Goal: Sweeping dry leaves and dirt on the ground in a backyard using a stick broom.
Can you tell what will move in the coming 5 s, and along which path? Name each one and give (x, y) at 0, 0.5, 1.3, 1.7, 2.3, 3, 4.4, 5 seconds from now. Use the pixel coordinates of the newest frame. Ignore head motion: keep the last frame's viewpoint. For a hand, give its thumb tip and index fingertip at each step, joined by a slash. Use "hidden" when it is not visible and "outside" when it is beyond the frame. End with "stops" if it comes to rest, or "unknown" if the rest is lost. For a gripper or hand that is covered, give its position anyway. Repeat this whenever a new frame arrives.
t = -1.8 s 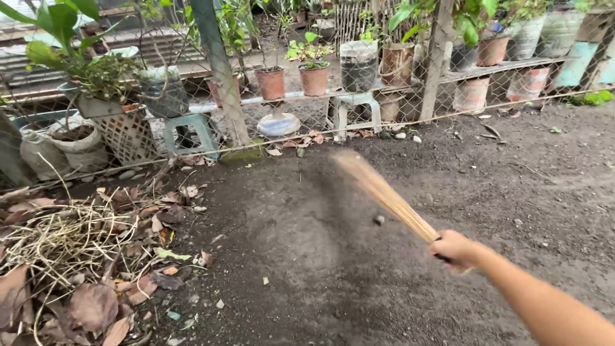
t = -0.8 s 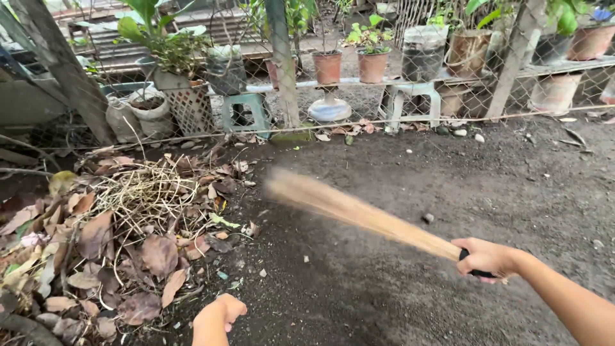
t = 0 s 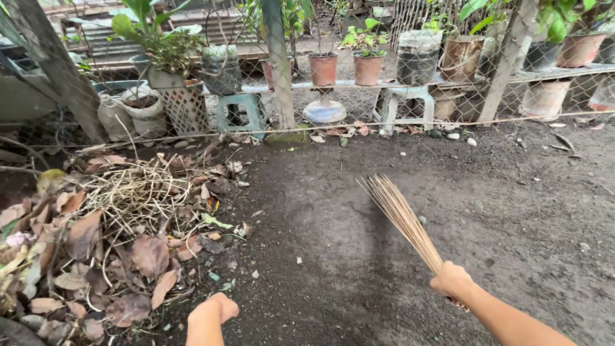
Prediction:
right hand: (441, 282)/(448, 275) (444, 287)/(452, 280) (447, 290)/(455, 281) (450, 292)/(456, 284) (450, 290)/(457, 280) (447, 289)/(455, 281) (449, 290)/(456, 286) (447, 289)/(455, 287)

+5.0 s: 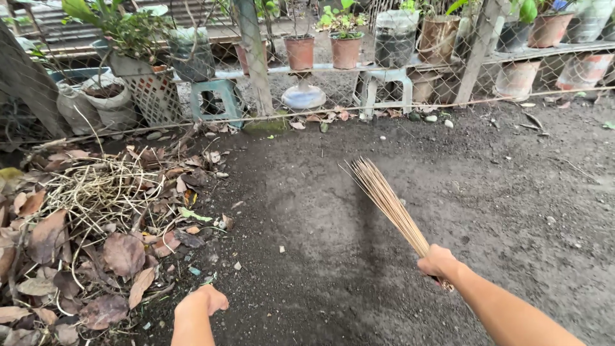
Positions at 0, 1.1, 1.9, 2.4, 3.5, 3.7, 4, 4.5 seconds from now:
stick broom with black handle: (400, 219) (402, 221) (403, 223) (387, 222) (338, 203) (379, 218) (357, 213) (431, 226)
right hand: (427, 268)/(433, 266) (428, 270)/(435, 267) (429, 271)/(434, 269) (411, 272)/(419, 260) (406, 249)/(405, 237) (399, 258)/(403, 257) (432, 249)/(419, 234) (435, 262)/(440, 266)

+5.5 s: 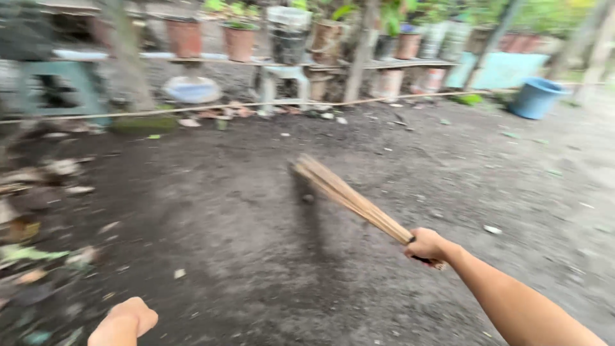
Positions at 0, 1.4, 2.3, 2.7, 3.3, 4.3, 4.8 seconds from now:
right hand: (408, 253)/(409, 250) (415, 238)/(421, 238) (404, 228)/(410, 230) (407, 227)/(415, 229) (426, 220)/(418, 209) (410, 232)/(406, 221) (406, 230)/(404, 221)

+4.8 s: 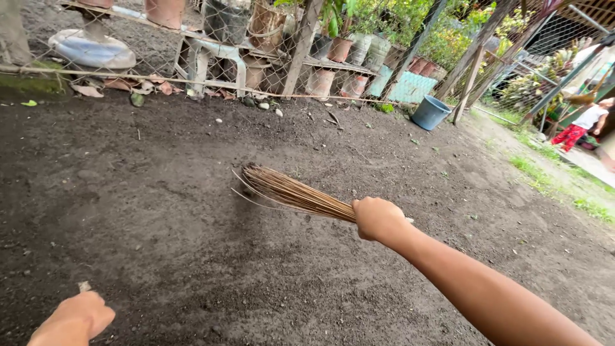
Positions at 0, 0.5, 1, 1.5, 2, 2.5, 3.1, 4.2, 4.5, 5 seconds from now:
stick broom with black handle: (319, 203) (319, 204) (315, 202) (314, 203) (322, 196) (303, 158) (323, 166) (232, 176) (317, 169) (219, 192)
left hand: (94, 316)/(92, 318) (96, 318)/(96, 318) (97, 304)/(92, 299) (89, 302)/(87, 292) (72, 296)/(61, 266) (14, 326)/(15, 295) (20, 330)/(20, 304) (76, 318)/(75, 296) (38, 336)/(34, 320) (19, 343)/(22, 317)
right hand: (367, 224)/(363, 215) (365, 227)/(362, 220) (357, 223)/(356, 221) (359, 224)/(356, 219) (363, 223)/(362, 216) (326, 193)/(330, 192) (325, 190)/(331, 195) (298, 222)/(292, 214) (305, 200)/(309, 199) (297, 236)/(286, 227)

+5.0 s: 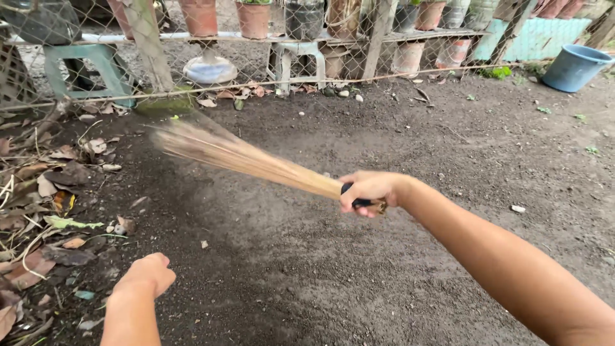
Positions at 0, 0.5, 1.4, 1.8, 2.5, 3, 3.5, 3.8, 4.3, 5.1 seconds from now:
stick broom with black handle: (275, 170) (336, 190) (307, 182) (333, 159) (334, 159) (294, 160) (343, 147) (451, 177) (351, 162) (316, 185)
left hand: (161, 275)/(163, 259) (158, 269)/(159, 257) (167, 266)/(168, 253) (162, 268)/(163, 258) (154, 265)/(156, 258) (145, 273)/(146, 267) (148, 273)/(149, 268) (138, 287)/(138, 283) (163, 272)/(163, 263) (162, 270)/(162, 264)
right hand: (346, 211)/(338, 203) (353, 227)/(358, 219) (367, 213)/(367, 203) (364, 197)/(371, 194) (363, 197)/(368, 194) (357, 200)/(356, 190) (372, 188)/(377, 190) (404, 184)/(409, 192) (365, 199)/(369, 197) (341, 220)/(345, 215)

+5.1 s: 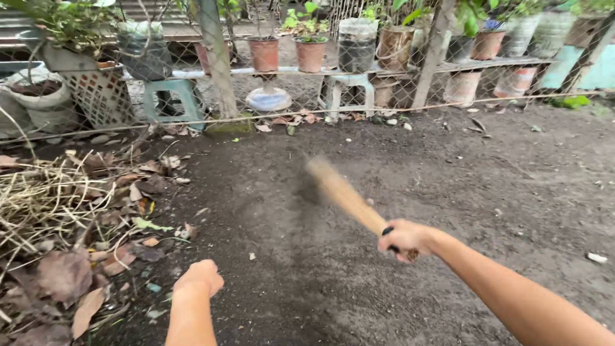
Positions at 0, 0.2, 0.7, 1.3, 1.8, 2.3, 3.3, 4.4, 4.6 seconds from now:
stick broom with black handle: (359, 210) (318, 218) (331, 210) (327, 191) (317, 192) (327, 174) (309, 199) (342, 193) (349, 171)
right hand: (385, 248)/(389, 242) (385, 254)/(378, 244) (393, 250)/(382, 238) (394, 240)/(376, 214) (375, 243)/(361, 220) (377, 238)/(368, 215) (366, 238)/(364, 229) (373, 225)/(378, 224) (379, 216)/(383, 216)

